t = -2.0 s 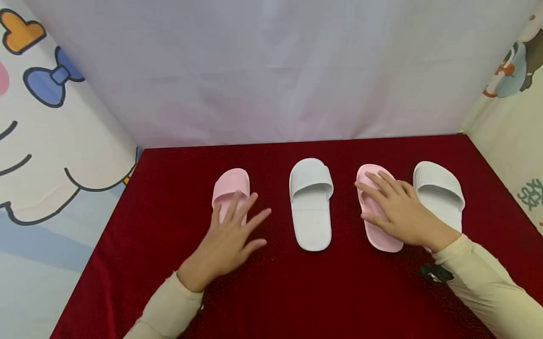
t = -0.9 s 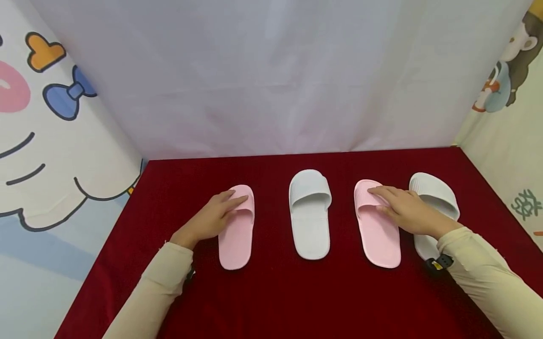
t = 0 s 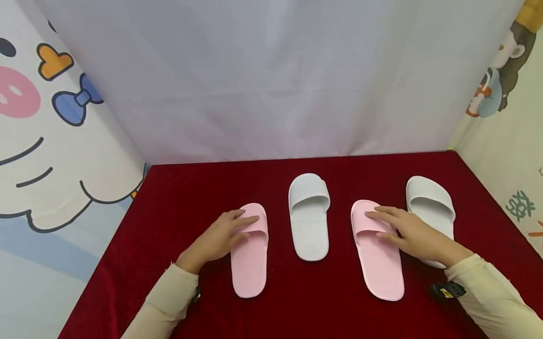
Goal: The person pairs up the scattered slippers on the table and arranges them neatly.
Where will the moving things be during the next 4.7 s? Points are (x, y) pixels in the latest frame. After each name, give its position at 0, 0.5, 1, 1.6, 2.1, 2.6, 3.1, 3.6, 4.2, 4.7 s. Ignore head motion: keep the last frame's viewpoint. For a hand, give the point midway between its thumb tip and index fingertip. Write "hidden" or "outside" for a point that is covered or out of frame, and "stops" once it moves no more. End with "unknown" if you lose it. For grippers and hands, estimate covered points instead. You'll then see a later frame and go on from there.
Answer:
pink slipper: (250, 250) (254, 254) (267, 260) (275, 261) (278, 262) (274, 263) (251, 258) (229, 261) (226, 254) (225, 238)
pink slipper: (378, 250) (378, 253) (367, 258) (350, 260) (330, 263) (320, 264) (297, 258) (274, 258) (269, 252) (266, 236)
left hand: (250, 222) (254, 225) (266, 230) (274, 230) (278, 232) (274, 233) (253, 229) (232, 230) (229, 225) (228, 211)
right hand: (363, 222) (365, 224) (355, 226) (338, 228) (321, 231) (309, 233) (287, 228) (266, 229) (259, 225) (257, 210)

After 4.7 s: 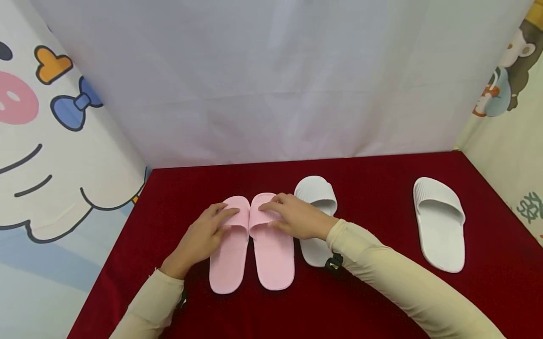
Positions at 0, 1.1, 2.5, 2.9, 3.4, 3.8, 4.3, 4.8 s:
pink slipper: (230, 244) (233, 220) stops
pink slipper: (272, 241) (270, 218) stops
white slipper: (316, 219) (316, 219) (316, 219) (316, 219) (316, 219) (320, 220) (321, 221) (325, 238)
left hand: (233, 215) (235, 196) (261, 222) (298, 216) (320, 194) (322, 195) (322, 196) (325, 209)
right hand: (263, 214) (262, 197) (332, 222) (378, 206) (415, 193) (421, 192) (423, 193) (418, 199)

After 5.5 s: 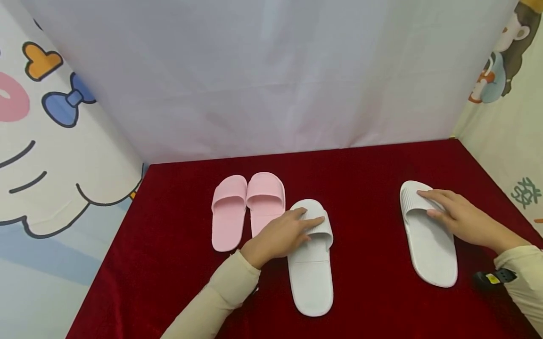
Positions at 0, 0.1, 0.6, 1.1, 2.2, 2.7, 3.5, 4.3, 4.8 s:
white slipper: (311, 256) (310, 257) (309, 258) (309, 259) (310, 259) (310, 260) (311, 259) (315, 265) (317, 267)
white slipper: (429, 234) (430, 235) (430, 241) (425, 245) (414, 249) (410, 252) (397, 256) (386, 262) (377, 266)
right hand: (411, 202) (411, 203) (410, 207) (405, 210) (395, 217) (392, 219) (379, 223) (368, 227) (359, 230)

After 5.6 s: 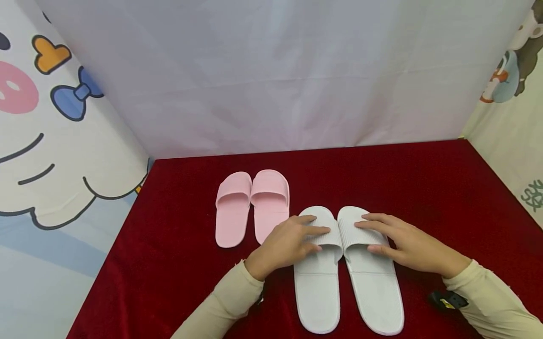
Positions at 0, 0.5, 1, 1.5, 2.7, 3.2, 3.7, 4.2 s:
white slipper: (317, 268) (317, 266) (316, 260) (315, 250) (313, 230) (312, 224) (312, 219) (311, 211)
white slipper: (372, 269) (370, 267) (368, 259) (366, 251) (362, 231) (358, 223) (358, 219) (356, 210)
left hand: (319, 236) (318, 234) (317, 228) (316, 220) (314, 202) (312, 197) (313, 193) (312, 187)
right hand: (354, 232) (352, 230) (352, 225) (351, 217) (346, 201) (343, 195) (344, 192) (341, 186)

